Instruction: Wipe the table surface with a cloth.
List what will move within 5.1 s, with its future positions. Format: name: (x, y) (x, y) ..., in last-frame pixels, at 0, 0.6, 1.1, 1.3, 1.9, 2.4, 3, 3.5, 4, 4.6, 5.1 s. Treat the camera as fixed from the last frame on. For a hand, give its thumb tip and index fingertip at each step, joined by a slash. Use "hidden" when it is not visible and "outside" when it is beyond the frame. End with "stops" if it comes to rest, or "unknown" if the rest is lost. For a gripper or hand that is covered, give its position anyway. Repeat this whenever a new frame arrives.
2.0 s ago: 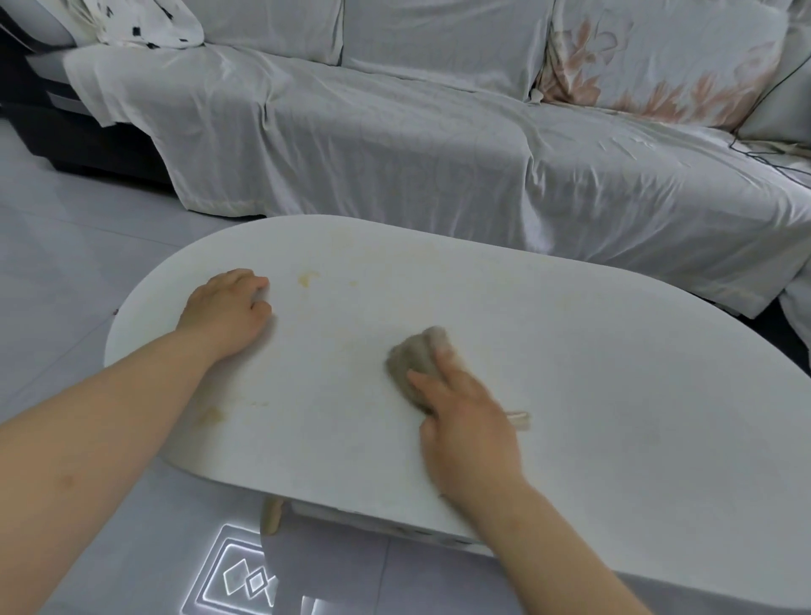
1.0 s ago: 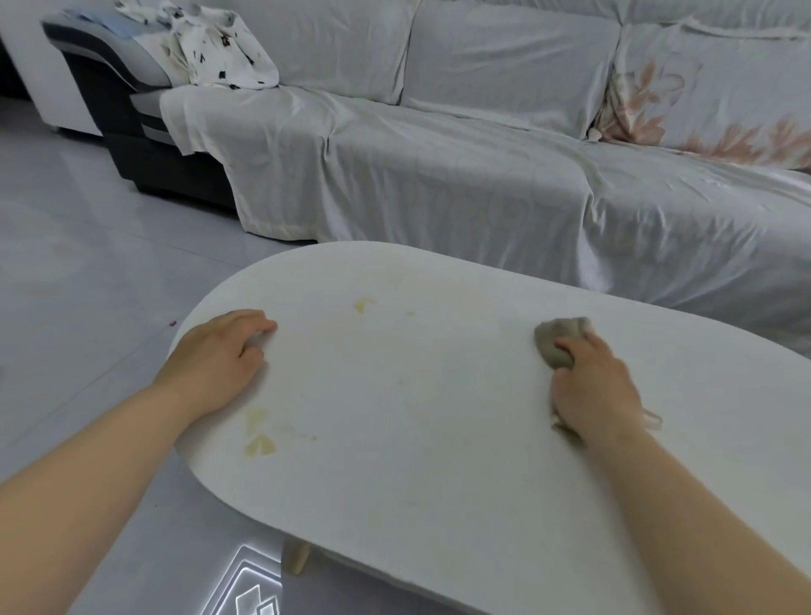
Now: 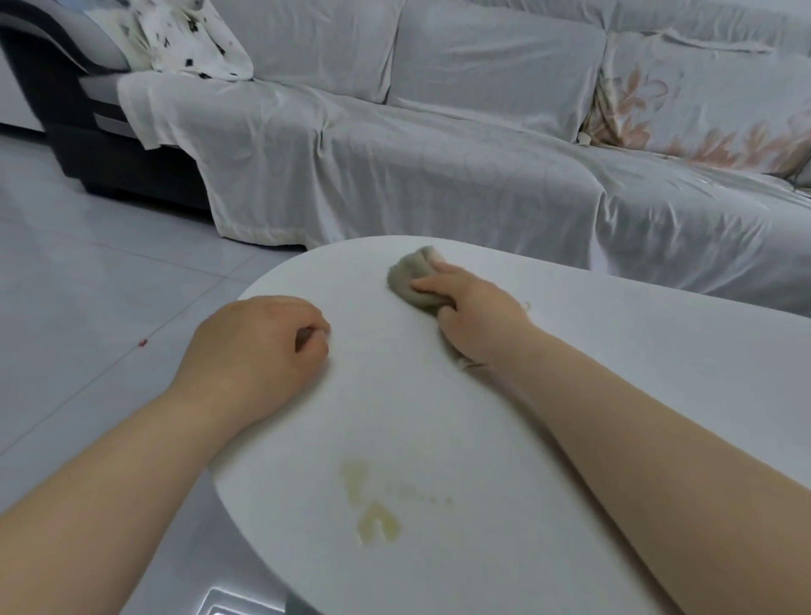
gray-beige cleaning cloth: (417, 279) (434, 350) (345, 436) (503, 416) (418, 522) (463, 476) (226, 536) (363, 300) (297, 250) (205, 449) (365, 399)
left hand: (316, 316)/(328, 321) (318, 334)/(334, 311) (291, 348)/(322, 337) (287, 350)/(317, 337) (288, 353)/(316, 341) (261, 353)/(294, 339) (259, 335)/(268, 283) (260, 348)/(258, 287) (225, 388)/(234, 316) (248, 234)/(293, 255) (269, 264)/(287, 265)
right hand: (446, 302)/(411, 272) (477, 374)/(426, 337) (401, 483)/(340, 419) (518, 447)/(490, 378) outside/(412, 550) (484, 425)/(474, 403) (315, 549)/(262, 459) (400, 318)/(369, 277) (329, 262)/(300, 234) (311, 452)/(229, 406) (420, 412)/(373, 348)

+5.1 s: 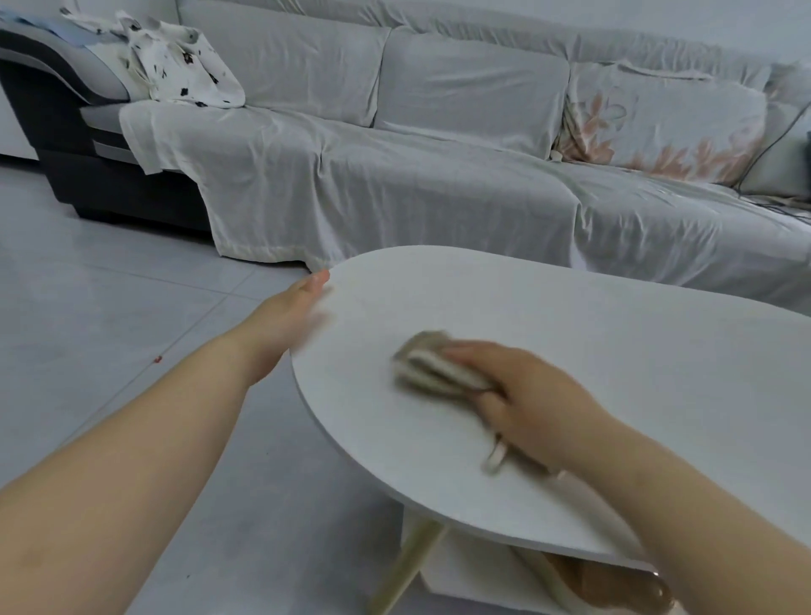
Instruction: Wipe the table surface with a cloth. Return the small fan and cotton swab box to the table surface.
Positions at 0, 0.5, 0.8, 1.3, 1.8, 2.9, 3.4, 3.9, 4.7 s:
gray-beige cleaning cloth: (436, 366) (534, 351) (455, 357) (386, 263) (410, 269) outside outside outside outside
small bear-shaped fan: hidden hidden hidden hidden hidden hidden hidden outside (536, 481)
clear cotton swab box: hidden hidden hidden hidden hidden hidden hidden outside (635, 523)
left hand: (331, 271)/(336, 273) (336, 303)/(360, 293) (362, 312)/(358, 313) (372, 306)/(373, 286) (376, 307)/(374, 279) (672, 428)/(634, 369) (665, 429)/(636, 373) outside (555, 500)/(498, 470)
right hand: (471, 379)/(429, 332) (549, 367)/(540, 316) (496, 375)/(460, 345) (419, 271)/(394, 250) (441, 280)/(418, 255) outside outside outside (596, 490)/(636, 454)

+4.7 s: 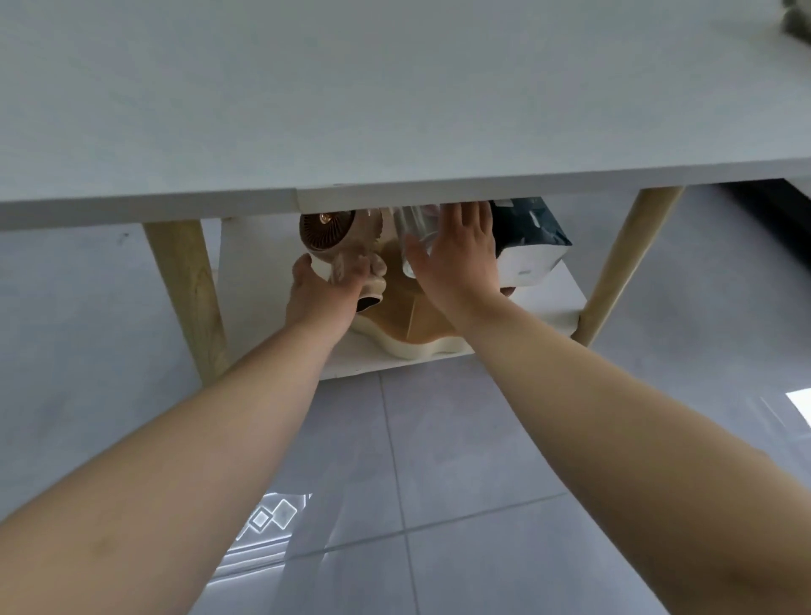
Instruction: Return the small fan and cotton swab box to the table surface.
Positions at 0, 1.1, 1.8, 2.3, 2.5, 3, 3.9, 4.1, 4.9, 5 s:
small bear-shaped fan: (345, 243) (359, 305) outside outside hidden outside outside outside outside outside
clear cotton swab box: (418, 232) (436, 304) outside hidden hidden outside outside outside outside outside
left hand: (362, 254)/(306, 247) (389, 333)/(390, 339) outside unknown
right hand: (404, 227)/(447, 175) (414, 331)/(455, 281) outside unknown

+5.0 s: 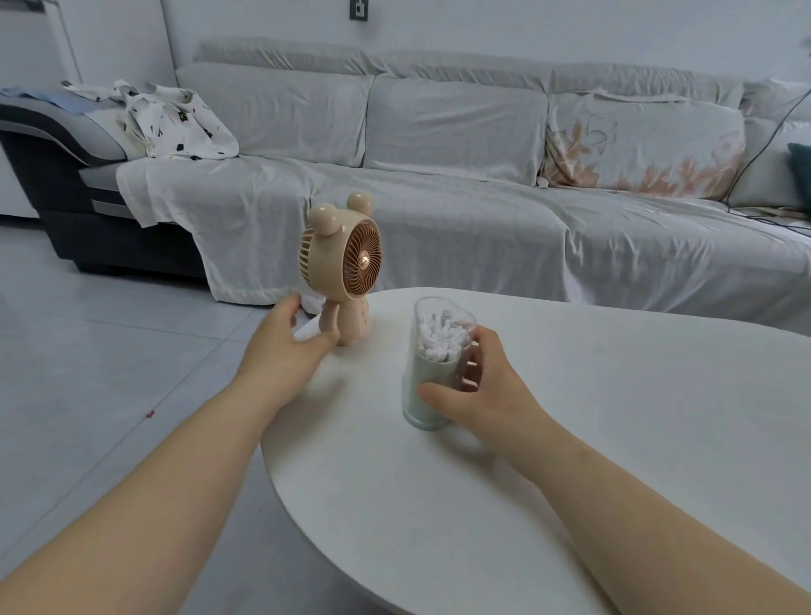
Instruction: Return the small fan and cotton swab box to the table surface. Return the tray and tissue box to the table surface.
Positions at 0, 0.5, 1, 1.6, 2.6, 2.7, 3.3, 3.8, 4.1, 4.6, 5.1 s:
clear cotton swab box: (437, 363) (321, 353) stops
flower-shaped tray with amber lid: outside outside outside outside (600, 603) (598, 609) outside outside hidden outside (738, 435)
dark green tissue pack: outside outside outside outside (708, 598) (706, 603) outside outside hidden hidden outside
left hand: (347, 320)/(322, 293) (313, 329)/(310, 318) (307, 459)/(311, 435) outside (546, 575)/(531, 576) (547, 582)/(523, 576) outside outside unknown
right hand: (414, 386)/(445, 326) (282, 381)/(336, 310) (435, 409)/(408, 366) outside (738, 567)/(719, 574) (726, 567)/(715, 573) outside unknown

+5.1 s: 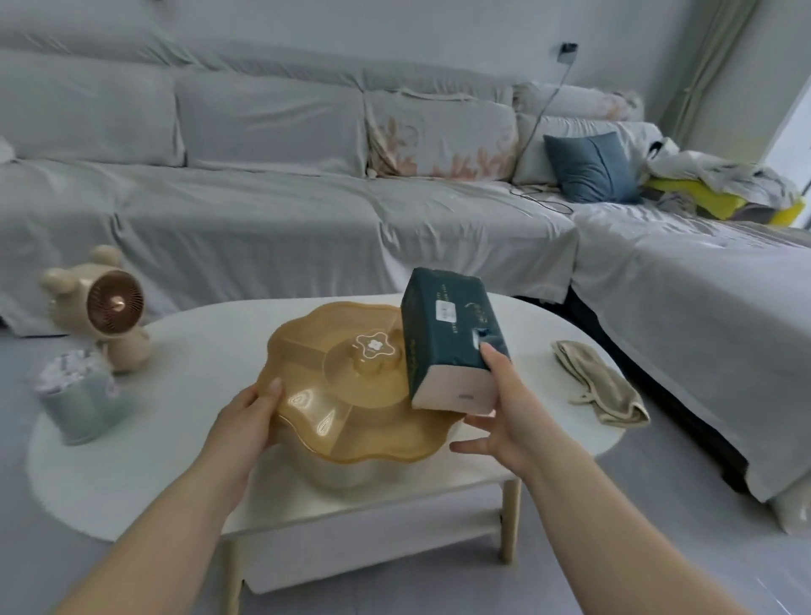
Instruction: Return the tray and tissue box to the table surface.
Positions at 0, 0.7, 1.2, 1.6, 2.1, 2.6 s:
flower-shaped tray with amber lid: (359, 384) (351, 383) (349, 340) (359, 334) (358, 337) (368, 329)
dark green tissue pack: (451, 339) (426, 338) (415, 302) (445, 282) (469, 321) (458, 310)
left hand: (277, 377)/(295, 382) (362, 469)/(315, 389) (352, 371)/(318, 336) (350, 382)/(324, 339) (345, 386)/(287, 330) (357, 371)/(306, 330)
right hand: (475, 348)/(471, 362) (447, 332)/(452, 347) (428, 299)/(428, 308) (471, 287)/(469, 288) (489, 318)/(532, 308) (444, 329)/(481, 302)

